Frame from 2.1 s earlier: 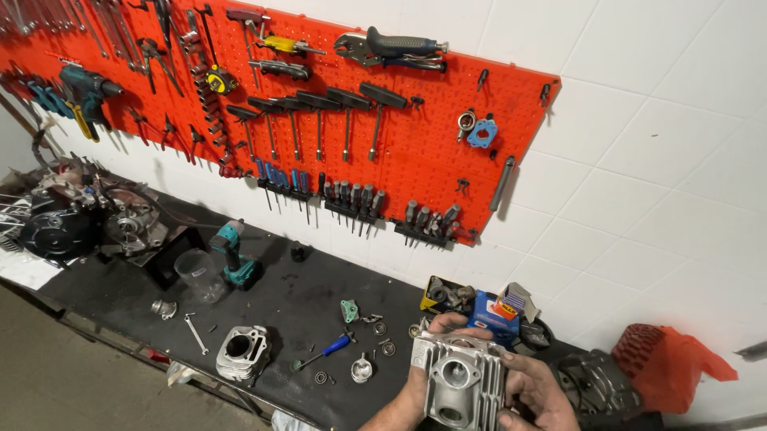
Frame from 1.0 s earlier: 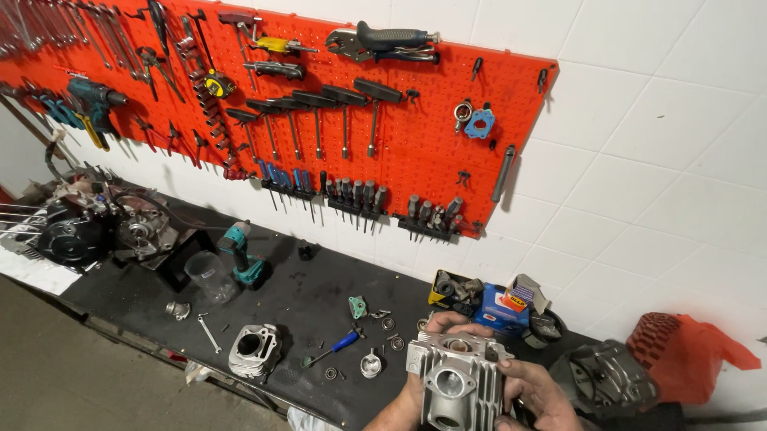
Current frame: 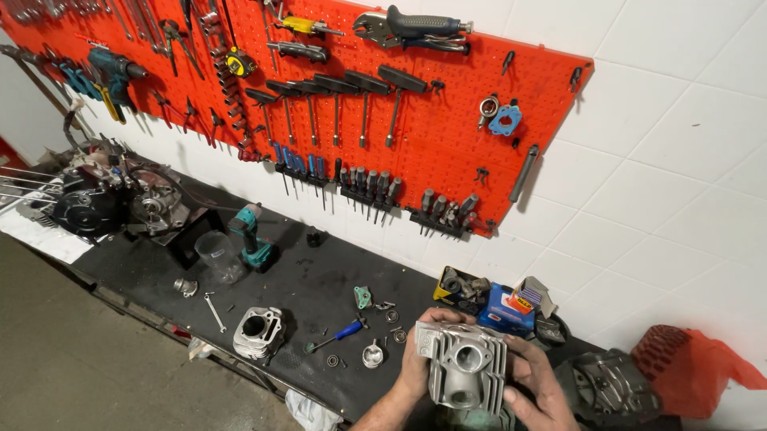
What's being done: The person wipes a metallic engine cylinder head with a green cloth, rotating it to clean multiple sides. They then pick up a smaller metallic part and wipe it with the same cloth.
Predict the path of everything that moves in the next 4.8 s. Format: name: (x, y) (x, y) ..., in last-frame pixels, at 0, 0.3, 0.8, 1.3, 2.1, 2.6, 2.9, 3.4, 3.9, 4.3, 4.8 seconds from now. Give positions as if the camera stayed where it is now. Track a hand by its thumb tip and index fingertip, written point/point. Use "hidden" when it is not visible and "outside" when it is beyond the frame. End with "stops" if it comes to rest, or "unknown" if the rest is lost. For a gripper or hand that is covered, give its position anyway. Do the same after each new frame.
finned metal cylinder head: (464, 366) (467, 362) (461, 380) (467, 385) (464, 389) (468, 388) (469, 386) (462, 380) (456, 369) (455, 366) (442, 356)
left hand: (423, 345)/(455, 320) (427, 333)/(458, 327) (429, 343)/(460, 329) (436, 355)/(460, 334) (424, 370)/(461, 339) (427, 362)/(462, 341) (429, 355)/(460, 337) (425, 350)/(454, 331) (434, 355)/(444, 328) (441, 361)/(441, 329) (429, 362)/(425, 324)
right hand: (506, 393)/(508, 339) (507, 380)/(510, 332) (504, 413)/(507, 354) (508, 422)/(511, 363) (508, 426)/(512, 370) (510, 425)/(514, 366) (510, 417)/(513, 356) (507, 407)/(511, 352) outside outside (564, 369)/(543, 388)

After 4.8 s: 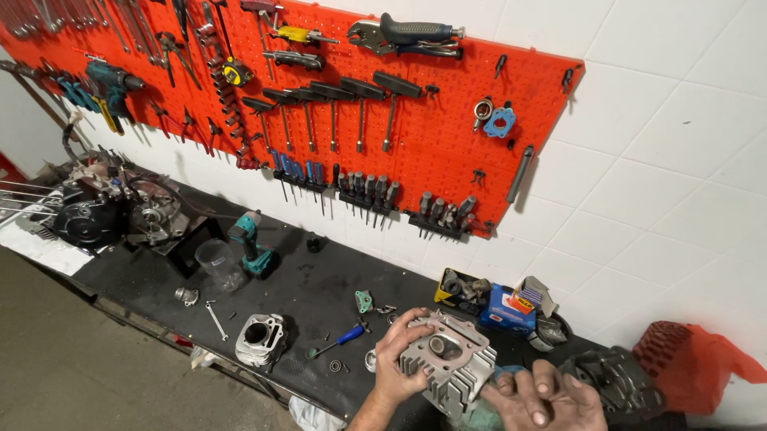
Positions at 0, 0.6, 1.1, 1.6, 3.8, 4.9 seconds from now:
finned metal cylinder head: (446, 360) (443, 368) (444, 369) (442, 369) (417, 382) (444, 386)
left hand: (433, 366)/(429, 328) (433, 387)/(426, 346) (428, 383)/(426, 342) (424, 371)/(424, 334) (411, 359)/(421, 351) (421, 344)/(443, 335)
right hand: (569, 372)/(548, 391) (566, 361)/(549, 389) (561, 392)/(527, 425) outside (450, 414)/(455, 415) outside/(485, 347)

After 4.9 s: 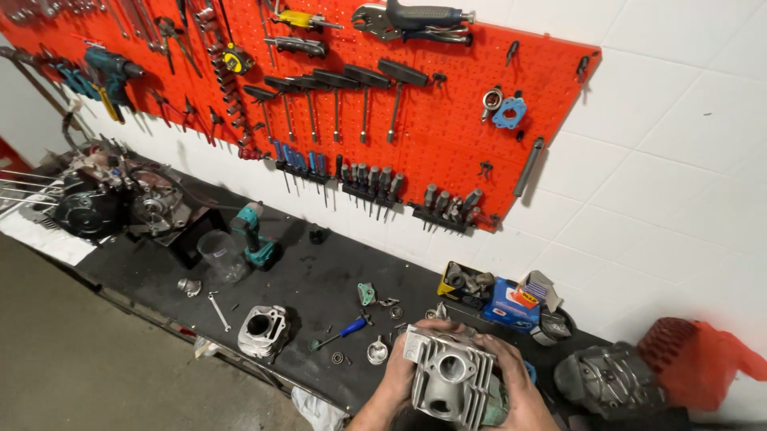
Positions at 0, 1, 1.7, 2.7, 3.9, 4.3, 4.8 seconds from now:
finned metal cylinder head: (449, 376) (563, 387) (596, 387) (591, 383) (589, 391) stops
left hand: (426, 335)/(448, 325) (555, 335)/(584, 337) (561, 336)/(583, 345) (586, 330)/(609, 334) (585, 338)/(607, 339) stops
right hand: (467, 424)/(490, 338) outside/(617, 369) outside/(662, 366) outside/(647, 367) outside/(640, 378) stops

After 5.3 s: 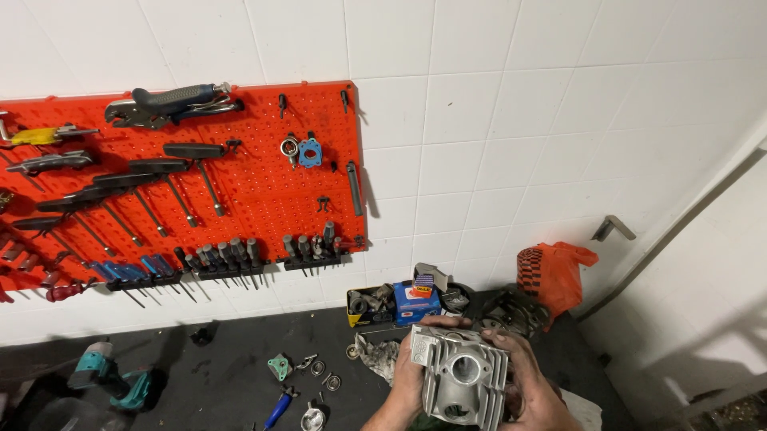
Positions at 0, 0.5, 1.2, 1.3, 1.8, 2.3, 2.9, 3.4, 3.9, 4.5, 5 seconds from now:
finned metal cylinder head: (461, 376) (455, 386) (448, 393) (448, 393) (441, 390) (441, 387) (444, 381) (427, 379) outside outside outside
left hand: (431, 334)/(454, 325) (432, 342)/(451, 329) (423, 356)/(445, 338) (420, 358)/(444, 338) (418, 356)/(442, 337) (414, 354)/(441, 336) (418, 349)/(443, 334) (409, 355)/(430, 341) outside outside outside
right hand: (480, 422)/(495, 334) outside/(491, 345) outside/(488, 352) outside/(488, 351) outside/(483, 349) outside/(484, 344) (470, 430)/(483, 342) outside/(470, 345) outside/(387, 415) outside outside/(360, 419)

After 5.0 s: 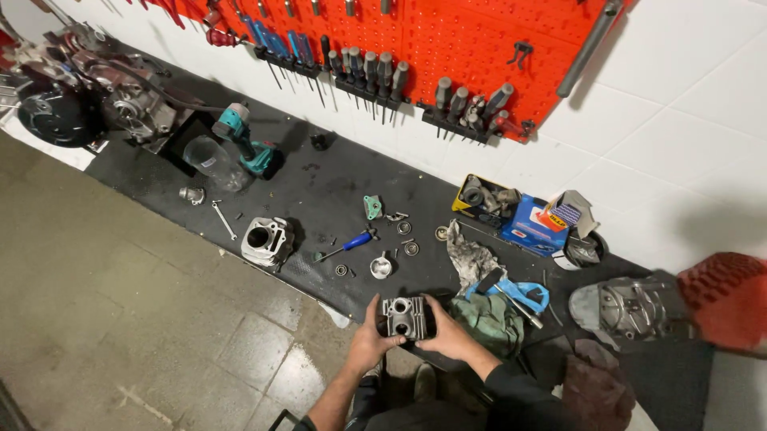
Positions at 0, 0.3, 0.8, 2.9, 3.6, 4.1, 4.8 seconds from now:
finned metal cylinder head: (405, 317) (398, 319) (403, 316) (349, 285) stops
small flanged metal intake pipe: (192, 194) (192, 194) (192, 194) (140, 227) (161, 225) (180, 219) (167, 212)
left hand: (403, 340)/(373, 294) (400, 345)/(370, 296) (407, 356)/(384, 329) (151, 215)/(167, 219) (173, 215)/(190, 241) (112, 200)/(121, 183) (147, 201)/(149, 193)
right hand: (417, 344)/(424, 292) (414, 345)/(420, 290) (429, 314)/(429, 291) (347, 308)/(346, 293) (159, 236)/(170, 216) (188, 235)/(194, 212) (197, 234)/(198, 203)

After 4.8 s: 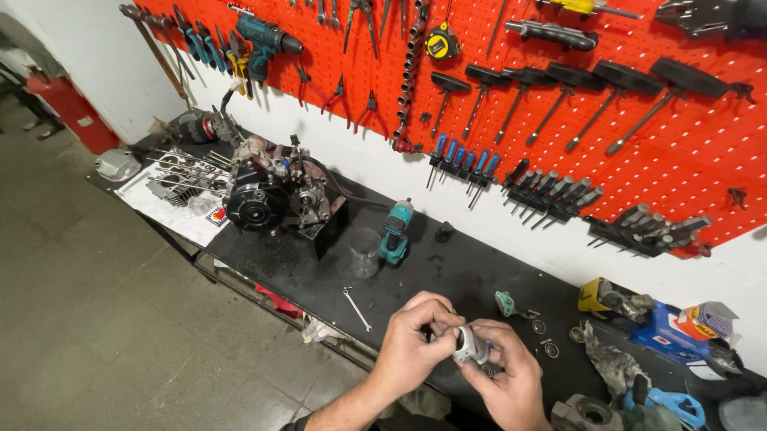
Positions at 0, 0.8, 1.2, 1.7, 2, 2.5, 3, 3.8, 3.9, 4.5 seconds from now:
left hand: (457, 336)/(459, 327) (454, 353)/(463, 332) (454, 344)/(457, 340) (447, 350)/(457, 342) (423, 323)/(432, 314) (447, 341)/(454, 306) (455, 341)/(461, 324) (445, 351)/(448, 311) (469, 386)/(463, 324) (456, 358)/(464, 328)
right hand: (462, 363)/(475, 332) (466, 366)/(492, 346) (458, 366)/(479, 352) (459, 360)/(482, 342) (462, 359)/(488, 327) (457, 361)/(476, 330) (457, 364)/(479, 334) (463, 360)/(488, 333) (459, 363)/(486, 337) (479, 351)/(472, 335)

